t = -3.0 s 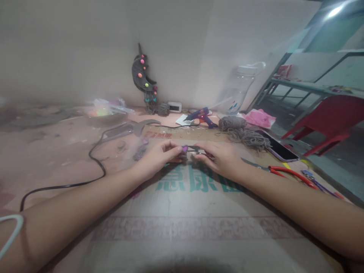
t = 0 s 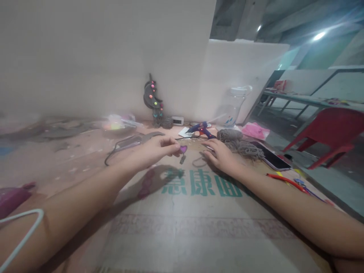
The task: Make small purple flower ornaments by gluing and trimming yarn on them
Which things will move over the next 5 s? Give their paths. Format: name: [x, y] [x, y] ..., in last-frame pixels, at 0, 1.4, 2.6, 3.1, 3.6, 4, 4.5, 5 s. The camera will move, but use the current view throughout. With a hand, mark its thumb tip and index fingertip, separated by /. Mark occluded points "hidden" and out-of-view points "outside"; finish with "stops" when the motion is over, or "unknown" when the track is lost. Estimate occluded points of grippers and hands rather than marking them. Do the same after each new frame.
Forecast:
purple flower ornament with gray yarn: [183, 149] hidden hidden hidden hidden hidden [157, 152] [157, 152]
small purple flower ornament: hidden [156, 151] [155, 150] [168, 153] [182, 157] stops
small thread snips: [209, 149] [204, 153] [204, 153] [205, 154] [204, 156] [200, 161] [209, 147] [209, 151]
short gray yarn strand: [198, 162] [198, 162] [198, 162] [198, 162] [198, 162] [196, 165] [208, 160] [207, 161]
left hand: [183, 146]/[179, 151] [150, 151]/[154, 149] [156, 152]/[151, 153] [176, 164]/[180, 163] [184, 155]/[182, 153] [186, 157]/[185, 160] stops
right hand: [205, 151]/[201, 144] [202, 155]/[199, 150] [202, 155]/[199, 151] [203, 153]/[200, 149] [202, 156]/[198, 155] [202, 158]/[197, 159] [210, 146]/[206, 144] [213, 142]/[211, 139]

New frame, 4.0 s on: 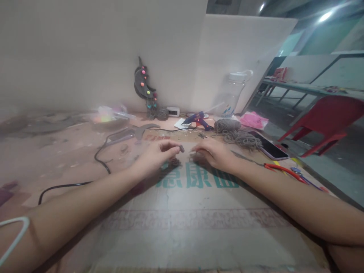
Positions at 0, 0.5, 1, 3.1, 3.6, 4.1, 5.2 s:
small thread snips: [196, 153] [206, 139] [205, 143] [205, 143] [205, 143] [205, 143] hidden
blue hot glue gun: [196, 119] [196, 119] [196, 119] [196, 119] [196, 119] [195, 116] [208, 143]
short gray yarn strand: [192, 158] [205, 152] stops
right hand: [198, 150]/[193, 151] [207, 137]/[203, 136] [210, 133]/[208, 130] unknown

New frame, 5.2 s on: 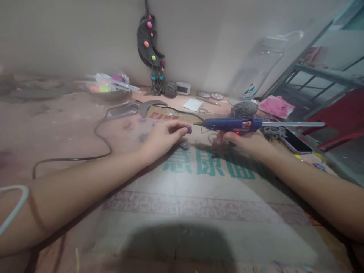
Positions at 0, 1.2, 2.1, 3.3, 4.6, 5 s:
blue hot glue gun: [232, 126] [229, 127] [230, 127] [230, 127] [239, 107] [219, 84]
right hand: [220, 133]/[220, 142] [217, 136]/[221, 135] [217, 136]/[220, 133] [217, 135]/[220, 133] [232, 113]/[224, 124] [213, 95]/[215, 96]

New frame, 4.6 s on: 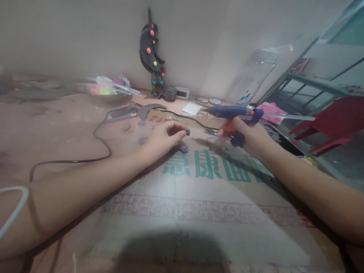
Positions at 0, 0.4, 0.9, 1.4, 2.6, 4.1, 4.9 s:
small purple flower ornament: [188, 132] [189, 135] [189, 135] [189, 136] [190, 137] [197, 148] [195, 148]
blue hot glue gun: [235, 114] [217, 92] [206, 103] stops
short gray yarn strand: [212, 143] [212, 143] [212, 143] [212, 143] [203, 141] [200, 150] [200, 147]
left hand: [188, 132]/[186, 133] [190, 135]/[187, 136] [190, 135]/[188, 136] [191, 136]/[189, 138] [192, 138]/[189, 139] [196, 150]/[196, 150] [197, 148]/[195, 148]
right hand: [230, 118]/[222, 129] [211, 101]/[213, 101] [206, 109]/[208, 107] [221, 126]/[218, 124] [209, 141]/[211, 141] [202, 146]/[200, 148] [204, 146]/[203, 148]

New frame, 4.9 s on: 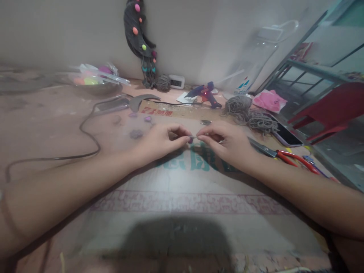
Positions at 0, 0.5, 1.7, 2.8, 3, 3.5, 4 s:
small purple flower ornament: [191, 140] [191, 140] [191, 139] [188, 136] [189, 136] [187, 131] [186, 131]
left hand: [192, 139]/[190, 140] [193, 140]/[191, 141] [193, 140]/[190, 140] [187, 137]/[187, 138] [188, 138]/[188, 138] [187, 132]/[186, 133] [187, 133]/[186, 133]
right hand: [200, 137]/[198, 140] [198, 139]/[197, 142] [204, 141]/[195, 143] [210, 125]/[212, 115] [205, 129]/[211, 128] [216, 109]/[217, 122] [208, 122]/[207, 113]

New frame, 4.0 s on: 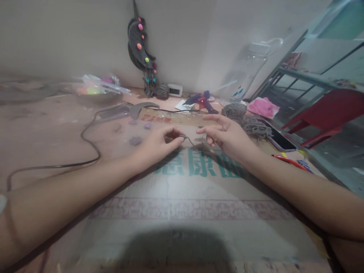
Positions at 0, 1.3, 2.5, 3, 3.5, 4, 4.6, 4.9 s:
small purple flower ornament: [184, 137] [187, 140] [190, 144] stops
left hand: [185, 139]/[184, 140] [188, 142]/[186, 143] [188, 146]/[188, 146] [189, 148]/[189, 148] [188, 148]/[188, 150] [188, 146]/[191, 147] [188, 146]/[187, 146] [190, 147]/[188, 148]
right hand: [204, 129]/[204, 121] [198, 146]/[187, 144] [194, 146]/[193, 148] [193, 147]/[193, 148] [194, 145]/[196, 149] [197, 141]/[191, 142] [191, 151]/[190, 138] [191, 148]/[190, 149]

